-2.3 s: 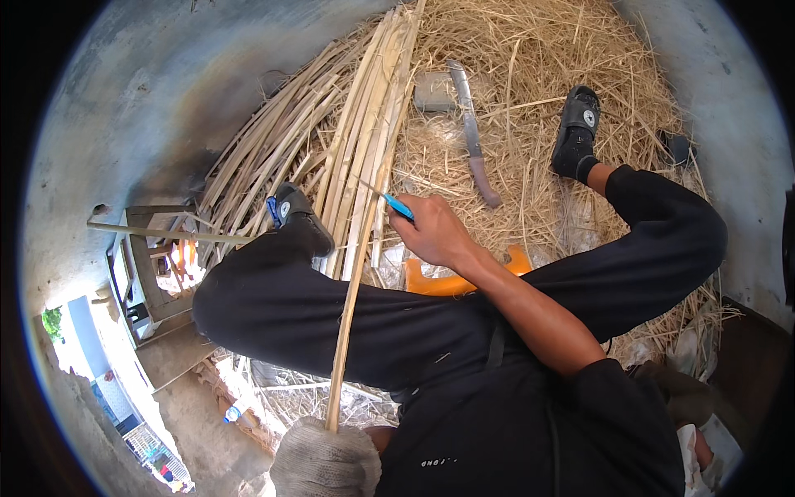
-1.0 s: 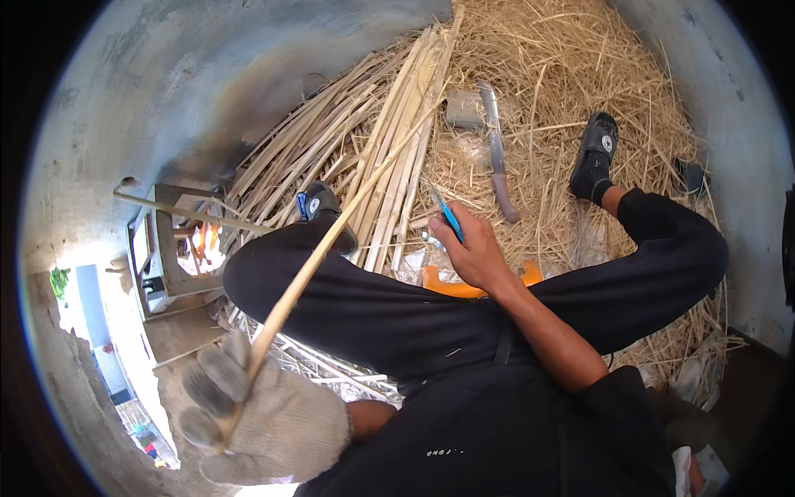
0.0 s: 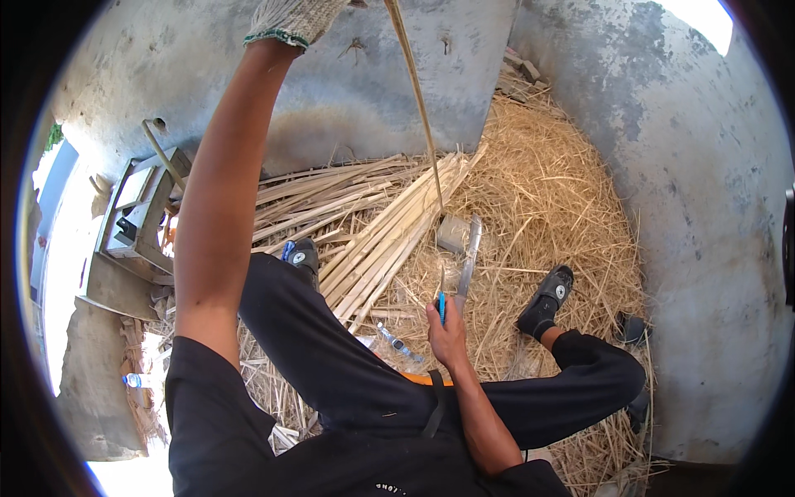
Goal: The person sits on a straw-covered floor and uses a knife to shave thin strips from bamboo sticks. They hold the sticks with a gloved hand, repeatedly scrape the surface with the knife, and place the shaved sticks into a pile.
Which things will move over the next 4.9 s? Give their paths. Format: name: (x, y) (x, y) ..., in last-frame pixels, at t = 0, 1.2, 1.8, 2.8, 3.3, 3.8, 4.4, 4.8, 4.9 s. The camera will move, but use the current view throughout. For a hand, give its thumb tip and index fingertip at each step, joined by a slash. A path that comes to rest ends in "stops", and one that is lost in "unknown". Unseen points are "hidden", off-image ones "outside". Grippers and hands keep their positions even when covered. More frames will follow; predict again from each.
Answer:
long bamboo stick: (417, 94) (446, 99) (429, 299) (379, 358) (392, 363) (377, 369) (377, 355) (383, 374) (386, 368)
blue utility knife: (442, 303) (437, 293) (419, 279) (379, 393) (391, 412) (406, 313) (351, 391) (481, 334) (424, 390)
left hand: outside outside (313, 324)/(316, 307) (359, 444)/(374, 452) stops
right hand: (430, 305)/(433, 307) (430, 301)/(423, 306) (387, 283)/(394, 266) (374, 383)/(385, 383) (385, 393)/(402, 402) (414, 321)/(421, 328) (358, 383)/(368, 381) (463, 333)/(470, 346) (410, 379)/(432, 393)

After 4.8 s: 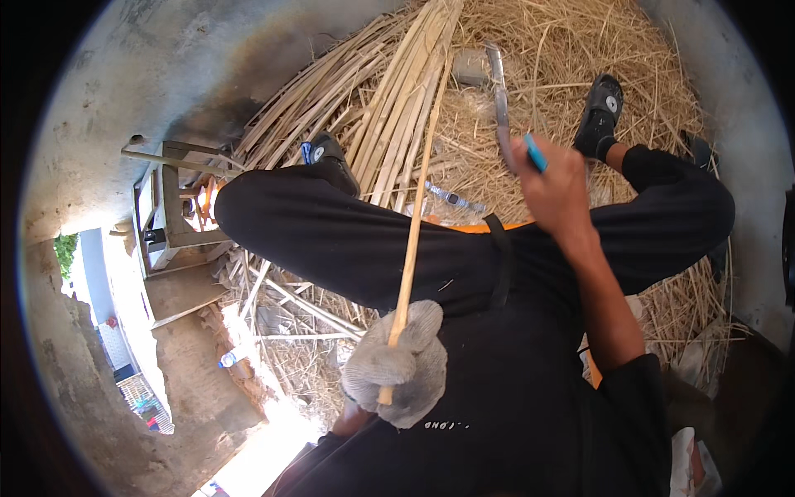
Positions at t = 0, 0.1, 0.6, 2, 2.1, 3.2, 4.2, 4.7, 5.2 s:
long bamboo stick: (415, 226) (417, 218) (430, 218) (433, 218) (432, 220) (439, 242) (438, 237) (444, 224) (430, 218)
blue utility knife: (534, 152) (480, 238) (440, 296) (452, 289) (449, 293) (523, 225) (466, 323) (478, 313) (486, 246)
left hand: (404, 338)/(426, 342) (401, 334)/(422, 338) (420, 333)/(427, 334) (423, 342)/(408, 340) (419, 343)/(404, 343) (448, 362)/(448, 335) (455, 378)/(438, 379) (453, 362)/(445, 367) (426, 353)/(414, 359)
right hand: (511, 153)/(526, 170) (458, 227)/(492, 239) (443, 277)/(464, 280) (450, 273)/(476, 279) (444, 285)/(469, 290) (489, 216)/(514, 234) (450, 325)/(470, 315) (454, 308)/(484, 309) (466, 249)/(490, 252)

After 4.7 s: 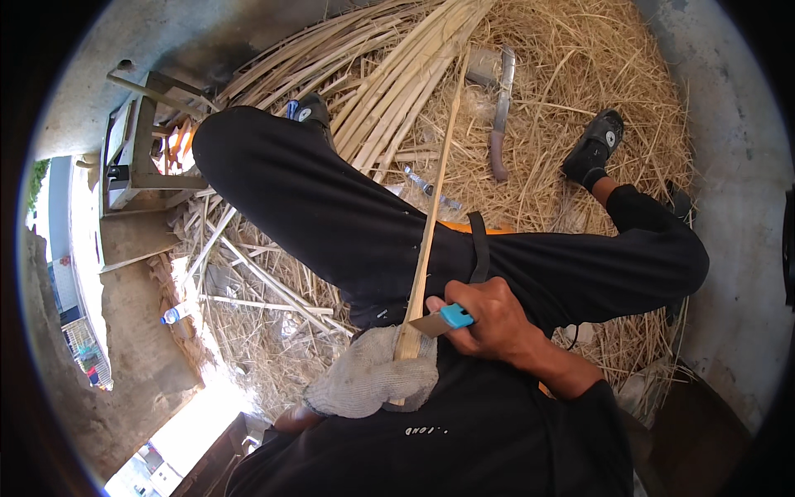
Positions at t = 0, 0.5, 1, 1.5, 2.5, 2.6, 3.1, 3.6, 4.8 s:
long bamboo stick: (432, 217) (423, 209) (406, 217) (421, 208) (432, 192) (440, 202) (426, 196) (461, 188) (447, 208)
blue utility knife: (452, 317) (472, 249) (438, 190) (435, 229) (424, 271) (453, 173) (419, 266) (454, 207) (450, 266)
left hand: (420, 364)/(412, 369) (397, 354)/(382, 358) (385, 307)/(387, 324) (417, 312)/(412, 324) (429, 337)/(412, 343) (427, 341)/(426, 338) (426, 324)/(408, 341) (454, 333)/(436, 352) (448, 353)/(445, 340)
right hand: (429, 308)/(458, 313) (451, 249)/(474, 256) (440, 201)/(452, 205) (433, 215)/(451, 226) (419, 247)/(437, 255) (459, 191)/(468, 193) (412, 245)/(429, 251) (433, 210)/(449, 212) (438, 248)/(456, 257)

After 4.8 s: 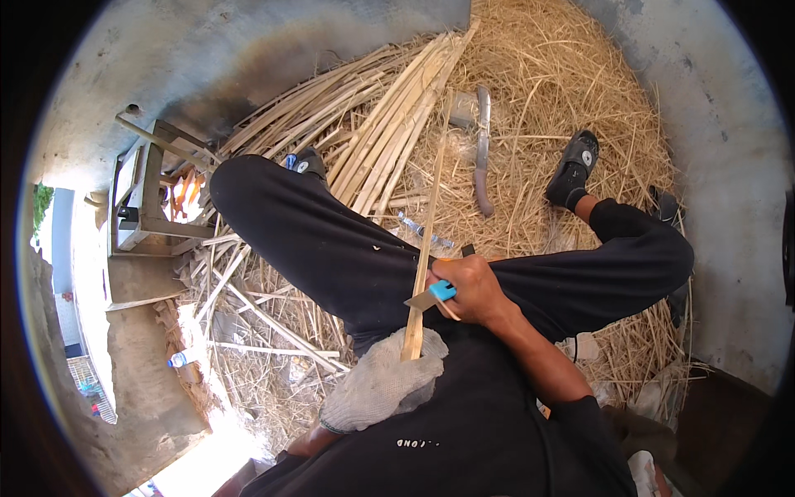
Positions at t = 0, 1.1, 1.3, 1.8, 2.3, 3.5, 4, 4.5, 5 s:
long bamboo stick: (427, 236) (430, 215) (426, 217) (424, 218) (408, 218) (403, 226) (419, 218) (435, 230) (435, 238)
blue utility knife: (440, 292) (459, 192) (451, 237) (463, 193) (414, 195) (406, 221) (505, 156) (493, 189) (462, 219)
left hand: (440, 364)/(438, 354) (435, 367)/(433, 357) (430, 371)/(429, 357) (428, 368)/(425, 355) (404, 365)/(401, 350) (407, 370)/(394, 352) (414, 373)/(399, 356) (432, 370)/(429, 358) (430, 363)/(429, 343)
right hand: (427, 277)/(444, 283) (459, 201)/(466, 206) (438, 235)/(446, 241) (451, 195)/(455, 207) (416, 189)/(421, 195) (410, 219)/(412, 215) (485, 155)/(486, 165) (483, 192)/(487, 199) (468, 221)/(467, 227)

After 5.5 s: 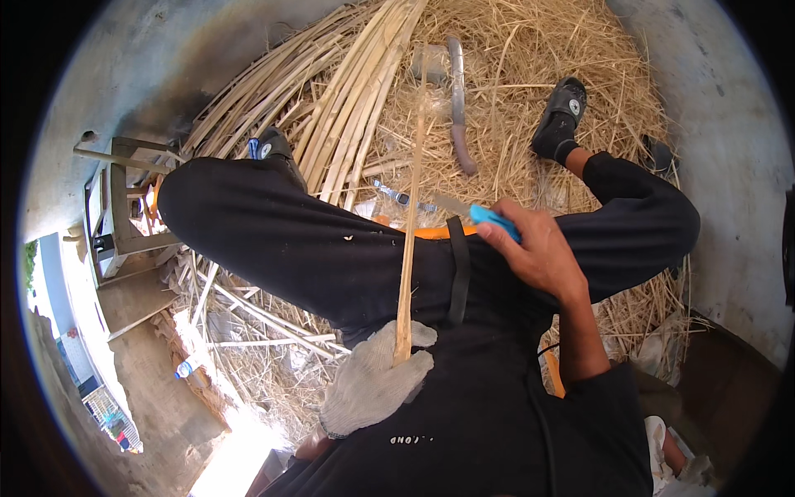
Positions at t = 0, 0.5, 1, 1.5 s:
long bamboo stick: (411, 221) (398, 216) (377, 229) (406, 223)
blue utility knife: (486, 217) (406, 272) (453, 245) (438, 263)
left hand: (421, 361)/(422, 340) (392, 348)/(391, 320) (359, 327)/(382, 316) (422, 349)/(397, 316)
right hand: (478, 228)/(495, 228) (413, 269)/(445, 259) (443, 264)/(456, 249) (438, 269)/(451, 274)

